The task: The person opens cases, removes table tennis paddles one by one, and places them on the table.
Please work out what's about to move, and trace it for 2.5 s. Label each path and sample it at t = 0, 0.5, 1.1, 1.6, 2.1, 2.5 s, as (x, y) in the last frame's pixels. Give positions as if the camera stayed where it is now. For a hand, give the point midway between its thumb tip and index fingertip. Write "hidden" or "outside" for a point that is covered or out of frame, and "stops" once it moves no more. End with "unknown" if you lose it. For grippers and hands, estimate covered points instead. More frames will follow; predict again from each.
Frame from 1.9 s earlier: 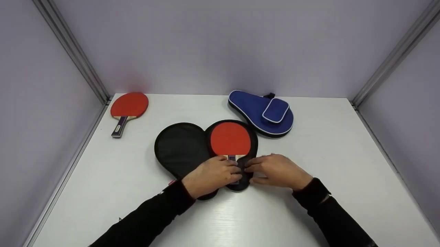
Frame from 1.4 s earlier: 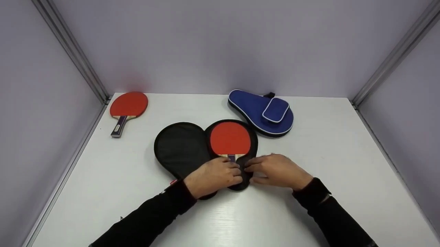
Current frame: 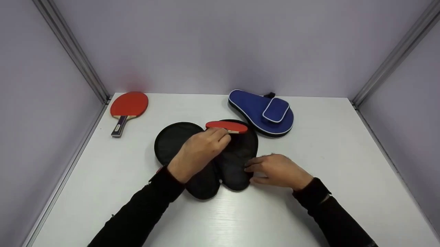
red table tennis paddle: (226, 128) (226, 123) (215, 109) (197, 103) (182, 106) (174, 105)
left hand: (222, 136) (212, 125) (199, 114) (183, 110) (172, 110) (165, 109)

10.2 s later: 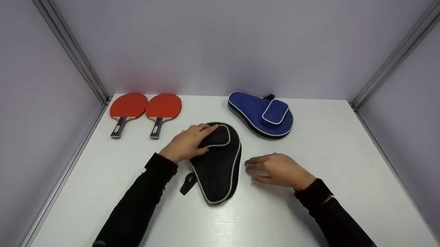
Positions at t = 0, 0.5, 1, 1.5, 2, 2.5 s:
black paddle case: (216, 161) (196, 170) (172, 175) (157, 177) stops
left hand: (214, 137) (200, 146) (181, 150) (172, 153) (173, 154) (179, 152)
right hand: (250, 172) (251, 172) (252, 173) (253, 172) (259, 158) (274, 127)

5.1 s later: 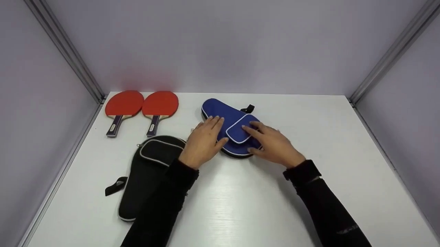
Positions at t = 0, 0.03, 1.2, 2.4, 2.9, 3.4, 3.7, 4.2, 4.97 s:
blue paddle case: (232, 129) (231, 130) (223, 139) (226, 139) (223, 137) (222, 136) (224, 137) (230, 142) (241, 147)
left hand: (226, 128) (227, 129) (232, 140) (233, 140) (229, 137) (228, 135) (233, 138) (243, 143) (240, 151)
right hand: (246, 138) (246, 138) (259, 135) (261, 148) (258, 152) (253, 162) (258, 158) (270, 148) (278, 141)

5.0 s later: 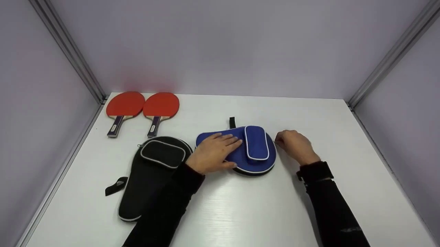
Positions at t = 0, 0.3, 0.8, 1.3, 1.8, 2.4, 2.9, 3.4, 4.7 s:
blue paddle case: (240, 149) (240, 149) (240, 148) (238, 145) (235, 141) (234, 140) (234, 139) (236, 140) (244, 145)
left hand: (239, 152) (233, 152) (233, 150) (233, 146) unknown
right hand: (277, 143) (277, 143) (277, 142) (278, 142) (277, 144) (276, 150) (276, 157) (277, 150) (283, 142)

